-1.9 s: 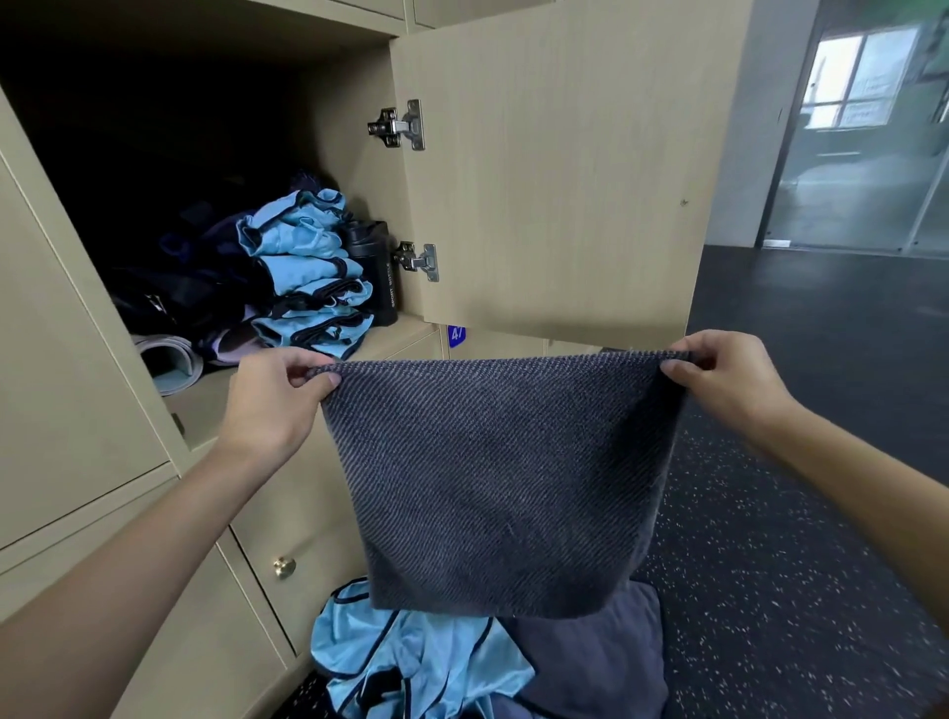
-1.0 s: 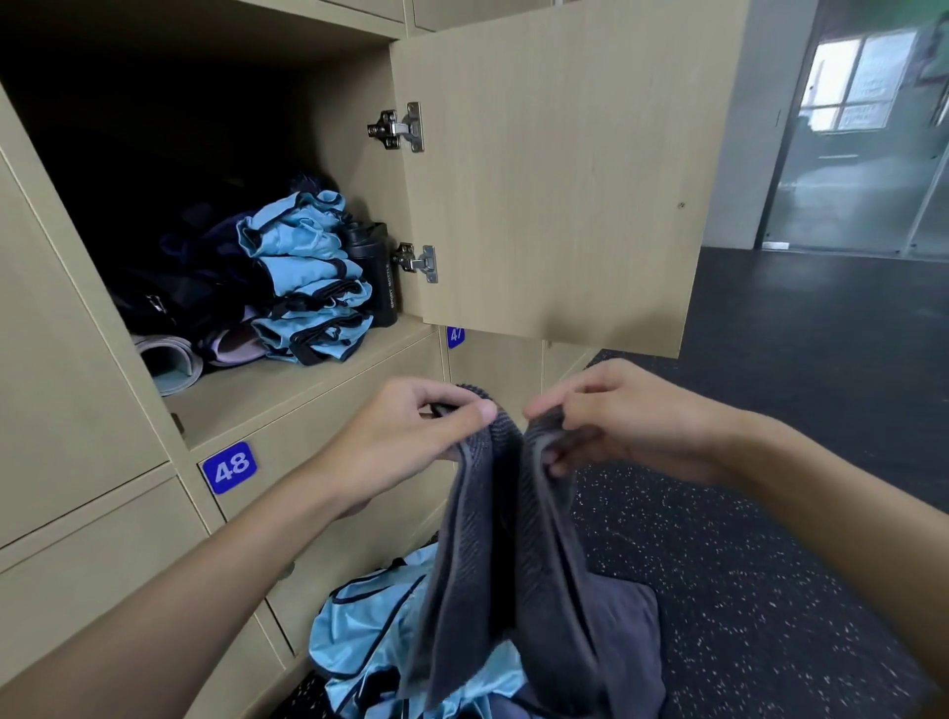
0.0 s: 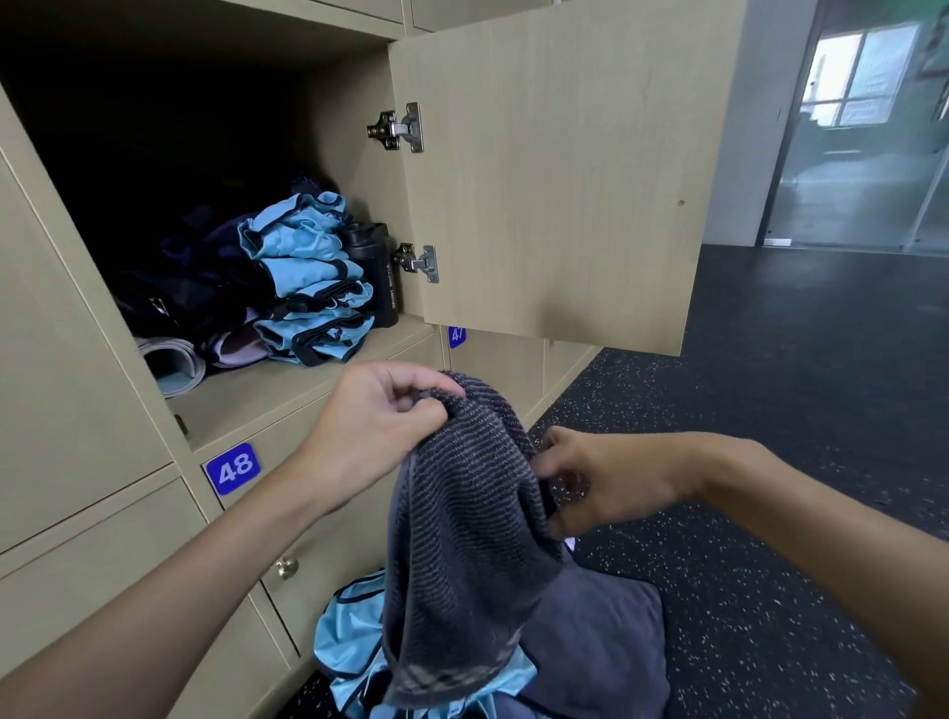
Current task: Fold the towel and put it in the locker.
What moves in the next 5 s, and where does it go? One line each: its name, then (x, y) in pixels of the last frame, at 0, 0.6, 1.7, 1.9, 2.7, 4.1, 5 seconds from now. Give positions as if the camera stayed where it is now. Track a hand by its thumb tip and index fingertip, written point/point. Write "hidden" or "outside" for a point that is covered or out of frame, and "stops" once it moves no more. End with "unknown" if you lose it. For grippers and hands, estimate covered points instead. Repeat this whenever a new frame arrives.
gray striped towel with plaid band: (467, 541) (503, 496) (505, 433) (486, 485) (504, 476) (499, 426) (457, 396)
left hand: (434, 406)/(466, 397) (385, 391)/(407, 391) (465, 387)/(388, 306) (427, 349)/(350, 291) (459, 411)/(456, 367) (434, 424)/(441, 362) (424, 437)/(397, 350)
right hand: (547, 531)/(535, 521) (552, 380)/(563, 397) (535, 364)/(539, 326) (521, 407)/(555, 311) (540, 422)/(544, 346) (538, 451)/(529, 322) (496, 352)/(517, 305)

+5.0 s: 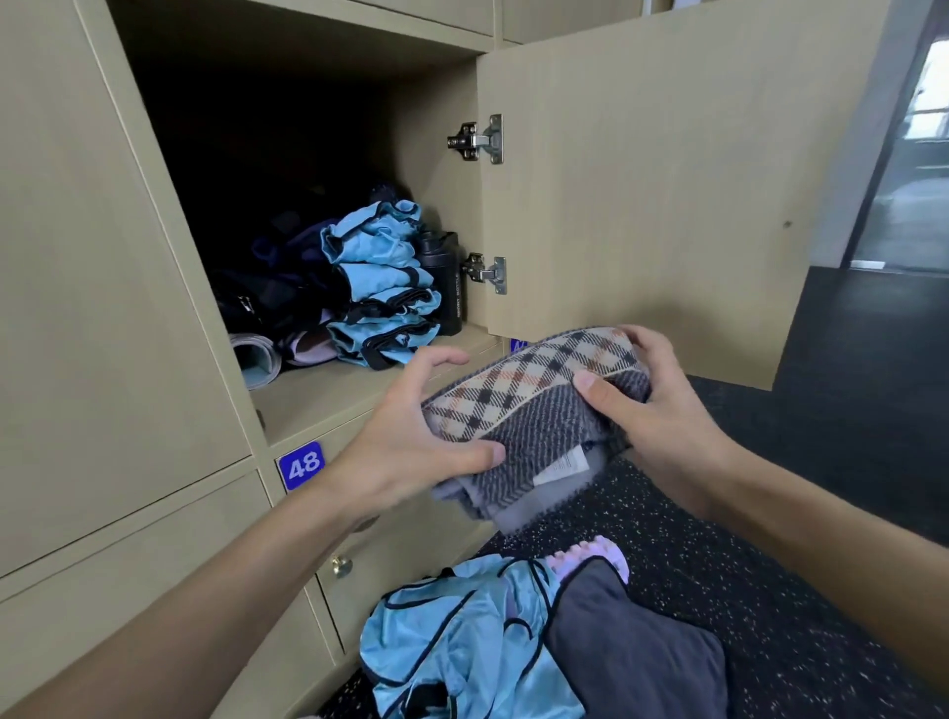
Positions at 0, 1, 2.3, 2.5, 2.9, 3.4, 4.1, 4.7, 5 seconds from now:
gray striped towel with plaid band: (537, 420) (345, 368) (319, 368) (320, 366) (331, 351) (298, 355) stops
dark gray cloth with black trim: (635, 652) (635, 652) (635, 652) (635, 652) (635, 652) (635, 652) (635, 652) (635, 652) (617, 696)
left hand: (501, 460)/(479, 368) (335, 394)/(318, 361) (297, 390)/(286, 328) (301, 383)/(285, 332) (320, 369)/(300, 334) (421, 515)/(419, 504) (556, 658)/(558, 619) (576, 611)/(553, 598) (571, 617)/(557, 621)
right hand: (580, 377)/(602, 328) (343, 360)/(353, 320) (328, 365)/(326, 332) (330, 365)/(330, 328) (352, 375)/(351, 335) (452, 500)/(451, 486) (570, 660)/(575, 636) (691, 687)/(704, 666) (713, 703)/(719, 688)

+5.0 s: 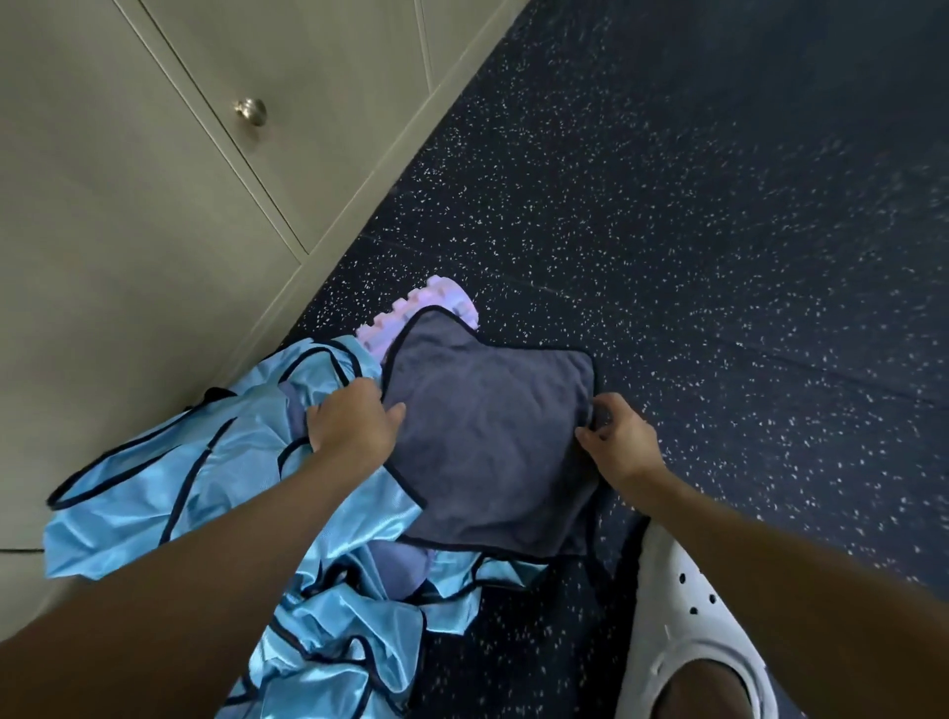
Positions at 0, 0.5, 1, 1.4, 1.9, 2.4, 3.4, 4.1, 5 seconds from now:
dark gray cloth with black trim: (489, 437) (492, 439) (489, 438) (329, 320) hidden hidden hidden hidden hidden
left hand: (400, 399)/(375, 415) (405, 394)/(370, 411) (370, 352)/(353, 386) outside unknown
right hand: (582, 432)/(589, 412) (591, 458)/(594, 461) (618, 420)/(611, 425) (633, 213)/(687, 110) unknown

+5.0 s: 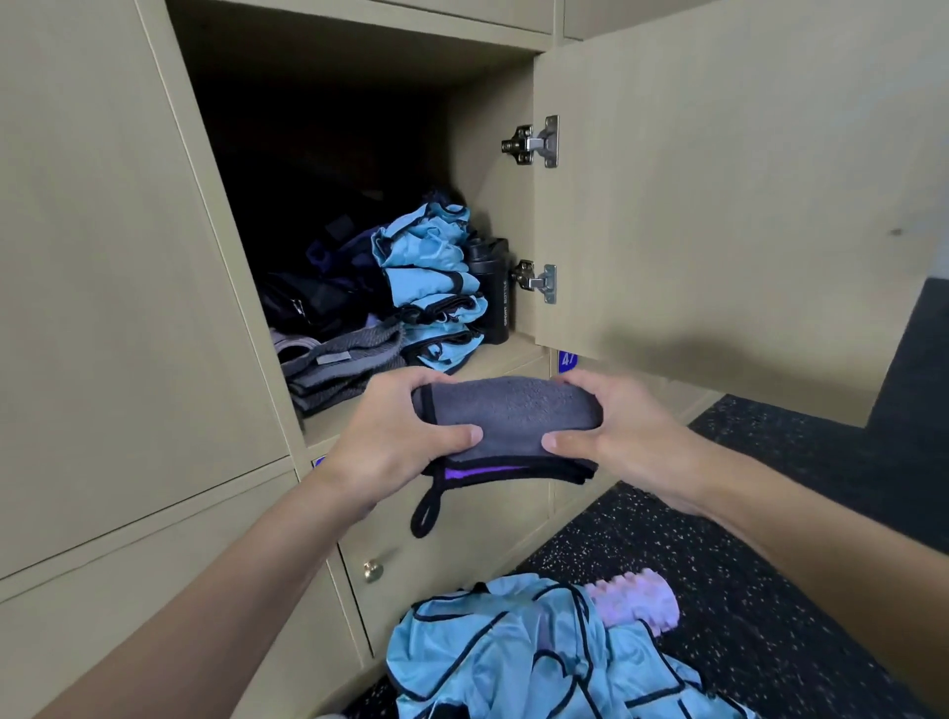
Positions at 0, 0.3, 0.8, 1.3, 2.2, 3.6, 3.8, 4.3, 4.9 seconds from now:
dark gray cloth with black trim: (509, 426) (447, 371) (370, 303) (352, 317) (351, 323) hidden hidden (331, 335) (331, 335)
lavender-blue towel: outside outside outside outside outside outside outside (559, 616) (604, 576)
left hand: (481, 434)/(470, 395) (417, 367)/(390, 369) (346, 313)/(328, 271) (333, 361)/(318, 321) (347, 333)/(330, 307) (525, 657)/(519, 626) (519, 657)/(514, 630) (528, 579)/(512, 540) (557, 430)/(551, 399)
right hand: (540, 441)/(533, 394) (472, 369)/(482, 345) (394, 304)/(399, 274) (358, 316)/(360, 282) (365, 340)/(360, 303) (549, 638)/(556, 646) (542, 638)/(544, 646) (548, 536)/(548, 542) (569, 405)/(562, 407)

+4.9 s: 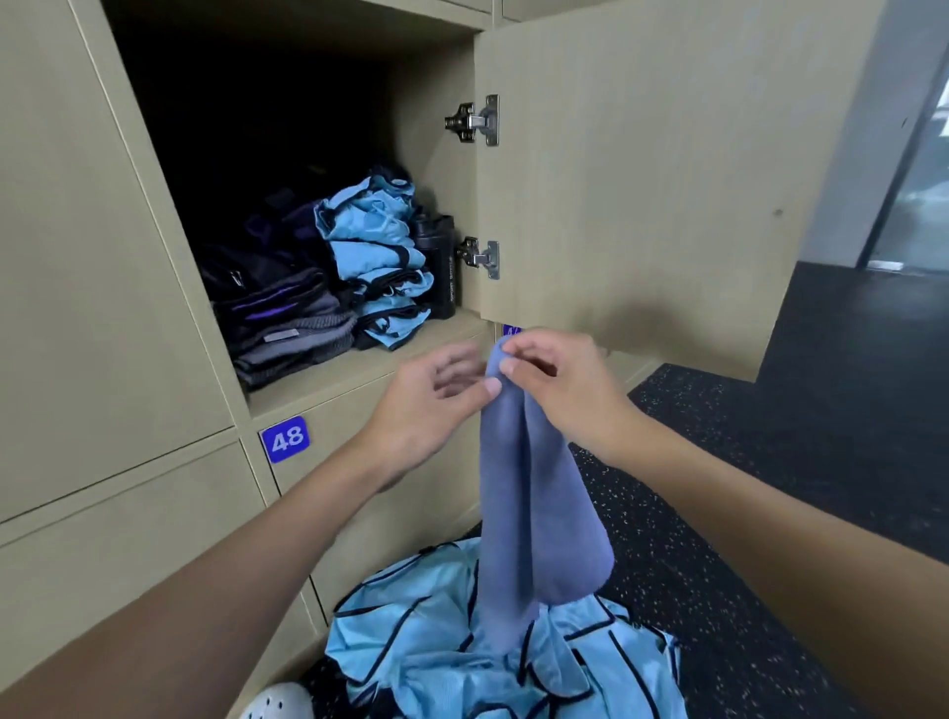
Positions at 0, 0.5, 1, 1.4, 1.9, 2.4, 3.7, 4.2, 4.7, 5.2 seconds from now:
lavender-blue towel: (534, 504) (455, 478) (465, 469) (498, 473) (483, 452) (491, 481) (498, 446) (495, 423) (510, 435) (525, 447)
left hand: (496, 386)/(490, 359) (448, 332)/(440, 345) (418, 325)/(415, 309) (521, 424)/(499, 407) (482, 364)/(460, 388) (479, 321)/(492, 345) (384, 339)/(373, 320) (373, 338)/(388, 332) (382, 354)/(372, 355) (406, 355)/(398, 374)
right hand: (506, 363)/(500, 365) (496, 436)/(506, 444) (526, 421)/(527, 427) (522, 377)/(519, 373) (528, 379)/(533, 346) (474, 407)/(478, 404) (590, 362)/(582, 338) (611, 357)/(611, 329) (624, 348)/(631, 328) (627, 367)/(637, 379)

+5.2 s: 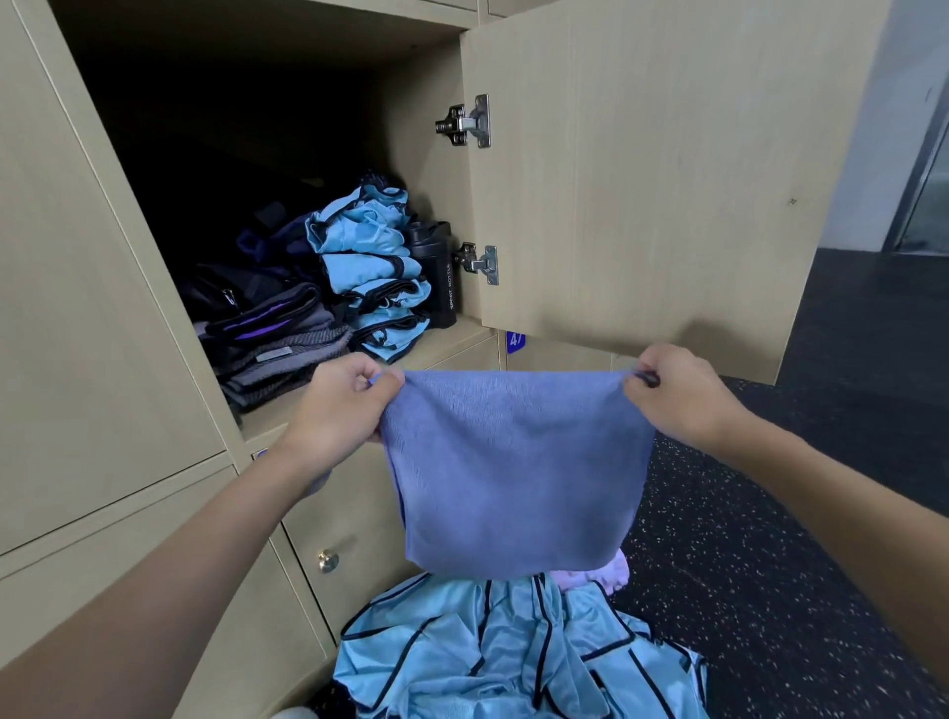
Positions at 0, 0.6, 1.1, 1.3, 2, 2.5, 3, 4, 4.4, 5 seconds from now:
lavender-blue towel: (519, 471) (505, 535) (519, 541) (501, 541) (528, 455) (519, 463) (520, 450) (539, 426) (510, 408) (450, 382)
left hand: (395, 372)/(387, 393) (484, 392)/(467, 412) (491, 414)/(488, 407) (479, 414)/(486, 412) (425, 370)/(437, 332) (465, 364)/(402, 305) (471, 379)/(465, 345) (495, 402)/(431, 323) (481, 410)/(457, 342) (409, 374)/(398, 366)
right hand: (632, 376)/(643, 389) (541, 436)/(503, 425) (543, 431)/(504, 398) (538, 448)/(521, 432) (567, 364)/(584, 292) (519, 395)/(567, 294) (548, 364)/(560, 324) (569, 327)/(597, 289) (545, 403)/(536, 331) (485, 375)/(490, 344)

